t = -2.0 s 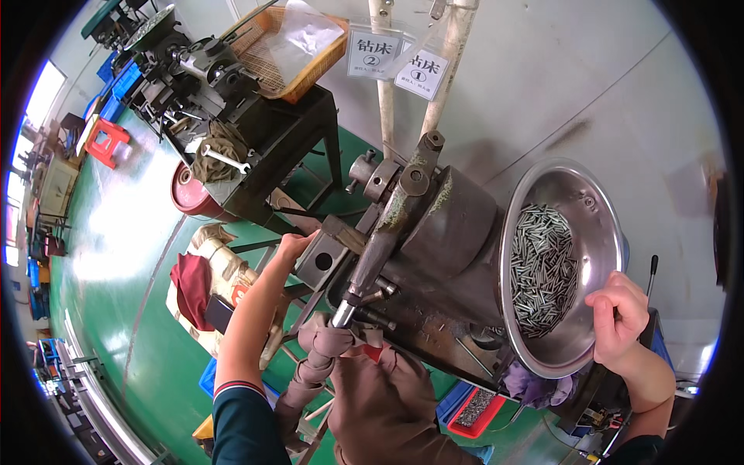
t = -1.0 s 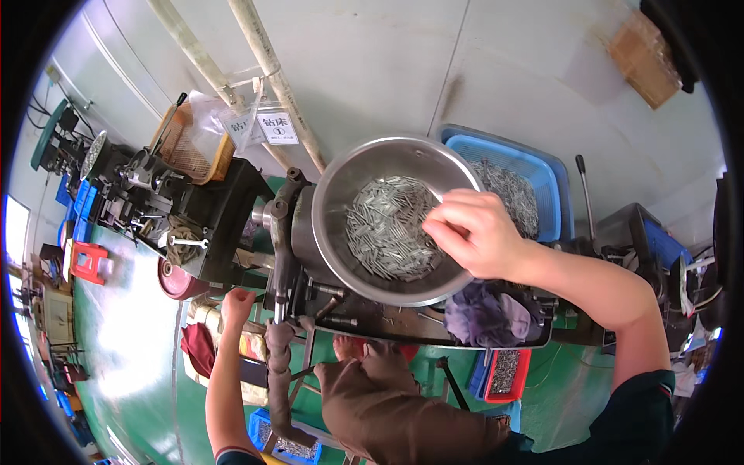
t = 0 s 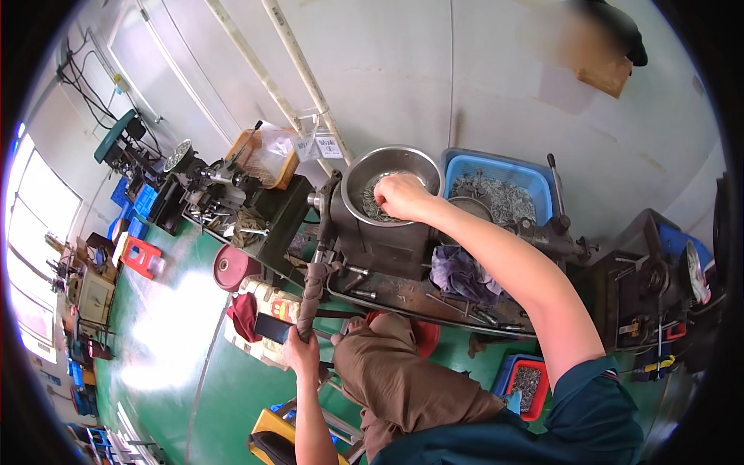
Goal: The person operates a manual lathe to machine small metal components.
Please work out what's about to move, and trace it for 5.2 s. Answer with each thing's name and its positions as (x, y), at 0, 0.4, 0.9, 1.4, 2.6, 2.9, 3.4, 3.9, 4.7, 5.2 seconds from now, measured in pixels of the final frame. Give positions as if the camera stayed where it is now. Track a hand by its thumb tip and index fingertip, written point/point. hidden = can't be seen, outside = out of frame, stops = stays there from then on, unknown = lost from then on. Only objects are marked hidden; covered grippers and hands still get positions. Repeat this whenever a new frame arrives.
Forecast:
cloth-wrapped clamping lever: (310, 300) (309, 296) (309, 299) (306, 300) (308, 300) (307, 301) (280, 288) (278, 286) (277, 295) (277, 295)
small metal pin: hidden hidden (417, 181) (463, 211) (450, 215) (448, 216) (448, 215) (452, 222) stops
left hand: (311, 332)/(302, 333) (309, 331)/(298, 334) (310, 331)/(299, 334) (306, 334)/(293, 332) (308, 333)/(295, 334) (307, 333)/(295, 333) (270, 322)/(263, 319) (265, 319)/(260, 314) (348, 403)/(347, 402) (364, 406)/(361, 408)
right hand: (389, 204)/(385, 204) (383, 205)/(380, 205) (416, 186)/(417, 182) (464, 219)/(464, 211) (451, 225)/(450, 218) (450, 225)/(451, 217) (449, 223)/(450, 216) (536, 181)/(544, 176) (520, 405)/(495, 413) (526, 396)/(500, 407)

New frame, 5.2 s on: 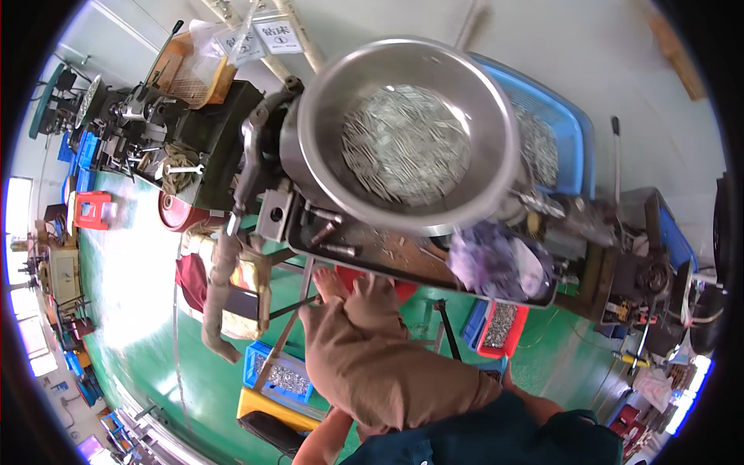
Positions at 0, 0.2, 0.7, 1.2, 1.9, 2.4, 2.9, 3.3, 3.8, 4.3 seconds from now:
cloth-wrapped clamping lever: (219, 285) (219, 285) (219, 285) (218, 283) (219, 256) stops
steel feed lever with black grip: (617, 165) (617, 165) (617, 165) (617, 165) (619, 216) (619, 228) (618, 228) (617, 227) (616, 226) (623, 215)
light blue plastic stool: (493, 371) (480, 370) (487, 351) (498, 372) stops
left hand: (346, 363)/(342, 364) (340, 386)/(336, 387) (330, 348)/(324, 350) (219, 305)/(190, 296) (221, 293)/(209, 290) (221, 295)/(209, 292) (220, 296)/(209, 293) (221, 296)/(211, 293) (218, 290)/(209, 289) (216, 293)/(203, 287)
right hand: (512, 354)/(484, 359) (501, 345)/(474, 350) (497, 331)/(477, 335) (592, 171)/(589, 167) (625, 227)/(631, 233) (623, 240)/(627, 255) (622, 241)/(627, 257) (622, 242)/(627, 257) (622, 241)/(627, 255) (629, 225)/(638, 228)

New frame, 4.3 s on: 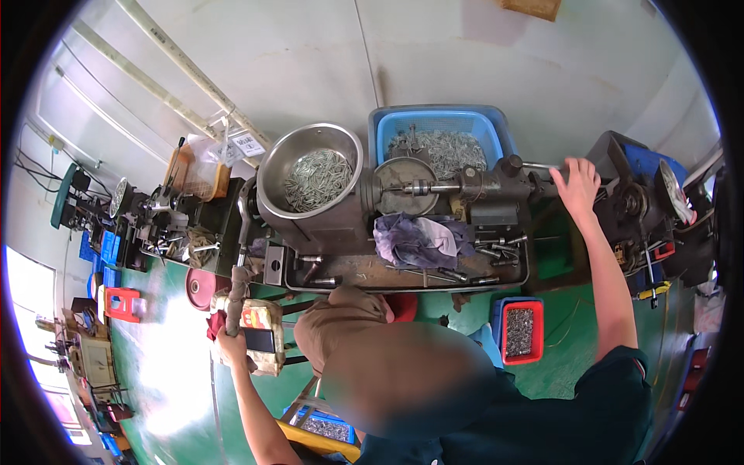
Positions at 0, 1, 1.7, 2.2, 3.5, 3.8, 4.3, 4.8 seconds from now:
cloth-wrapped clamping lever: (236, 300) (268, 306) (277, 304) (280, 303) (267, 309) (267, 309) (263, 307) (236, 303)
steel feed lever with black grip: (545, 166) (509, 125) stops
left hand: (237, 330)/(227, 327) (271, 340)/(264, 342) (276, 339)/(270, 344) (277, 337)/(272, 343) (276, 338)/(267, 343) (276, 338)/(268, 343) (267, 337)/(260, 342) (234, 331)/(226, 328)
right hand: (553, 171)/(566, 168) (393, 193)/(392, 188) (361, 130)/(362, 129) (325, 161)/(324, 162) (395, 189)/(396, 187) (395, 190)/(395, 189) (394, 190)/(393, 188) (425, 148)/(430, 149)

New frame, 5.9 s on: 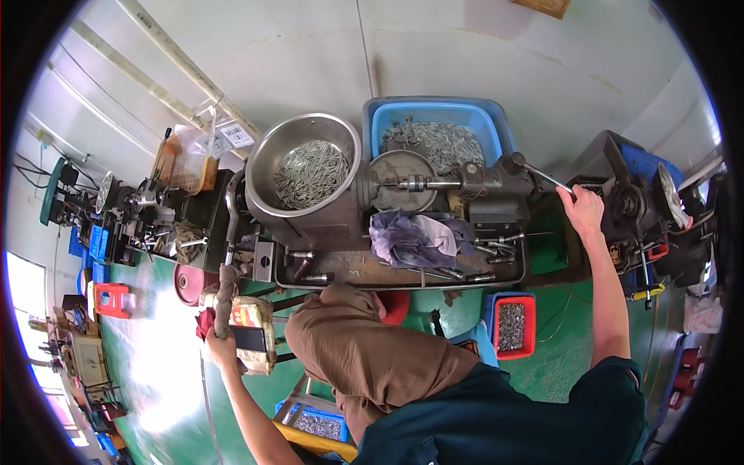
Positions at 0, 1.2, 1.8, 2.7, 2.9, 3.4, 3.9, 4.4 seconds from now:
cloth-wrapped clamping lever: (224, 301) (224, 301) (226, 301) (255, 303) stops
steel feed lever with black grip: (550, 179) (547, 172) (511, 118) stops
left hand: (226, 330)/(218, 328) (226, 330)/(215, 326) (227, 331)/(218, 330) (263, 339)/(256, 343) stops
right hand: (560, 188)/(577, 201) (560, 178)/(573, 181) (389, 183)/(389, 180) (386, 121)/(388, 118) (333, 151)/(330, 152) (323, 162)/(323, 162) (392, 176)/(390, 171) (388, 187)/(384, 181)

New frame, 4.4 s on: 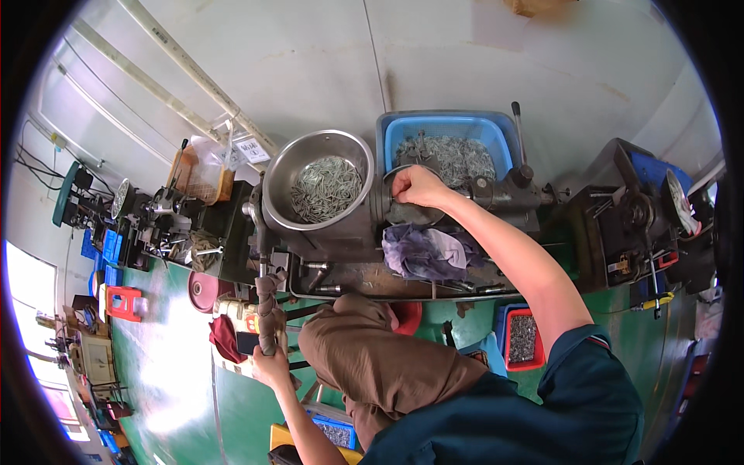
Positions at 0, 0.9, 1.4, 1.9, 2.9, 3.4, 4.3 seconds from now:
cloth-wrapped clamping lever: (267, 314) (238, 309) (240, 308) (240, 308) (241, 307) (241, 310) (255, 314)
steel feed lever with black grip: (520, 131) (520, 131) (538, 158) (558, 189) (557, 190) (554, 186) (518, 131)
left hand: (274, 346)/(267, 351) (238, 338)/(229, 334) (240, 337)/(231, 334) (240, 336)/(230, 335) (240, 337)/(232, 334) (241, 338)/(233, 336) (259, 346)/(253, 348)
right hand: (401, 201)/(397, 195) (403, 188)/(403, 182) (538, 138)/(546, 141) (569, 198)/(586, 211) (569, 200)/(585, 212) (569, 194)/(583, 199) (401, 201)/(400, 198)

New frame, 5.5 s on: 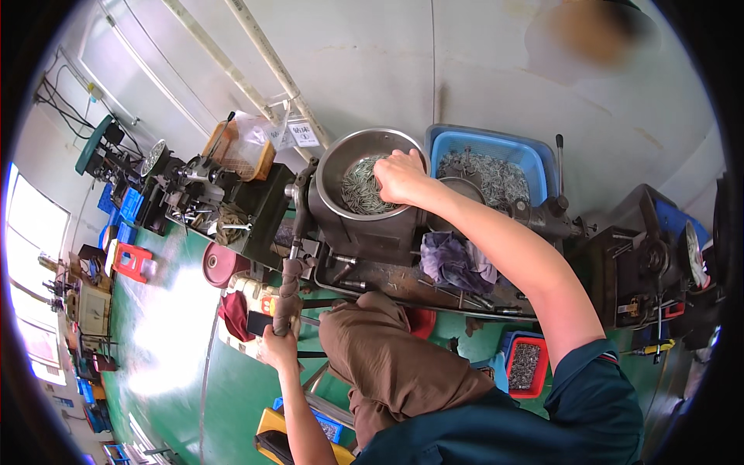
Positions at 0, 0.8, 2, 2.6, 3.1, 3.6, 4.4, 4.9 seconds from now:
cloth-wrapped clamping lever: (286, 298) (285, 296) (283, 297) (282, 296) (282, 296) (259, 286) stops
steel feed lever with black grip: (560, 163) (560, 163) (560, 163) (560, 163) (560, 163) (560, 163) (587, 222) (586, 225)
small metal pin: hidden (421, 146) (441, 193) (431, 204) stops
left hand: (285, 328)/(279, 333) (284, 328)/(278, 334) (283, 331)/(276, 334) (284, 329)/(275, 332) (280, 329)/(273, 331) (252, 315)/(243, 311) stops
right hand: (390, 189)/(389, 184) (427, 151)/(433, 152) (448, 195)/(447, 190) (441, 209)/(440, 202) (442, 211)/(441, 207) (463, 185)/(465, 184) (595, 232)/(608, 247) (595, 234)/(607, 251)

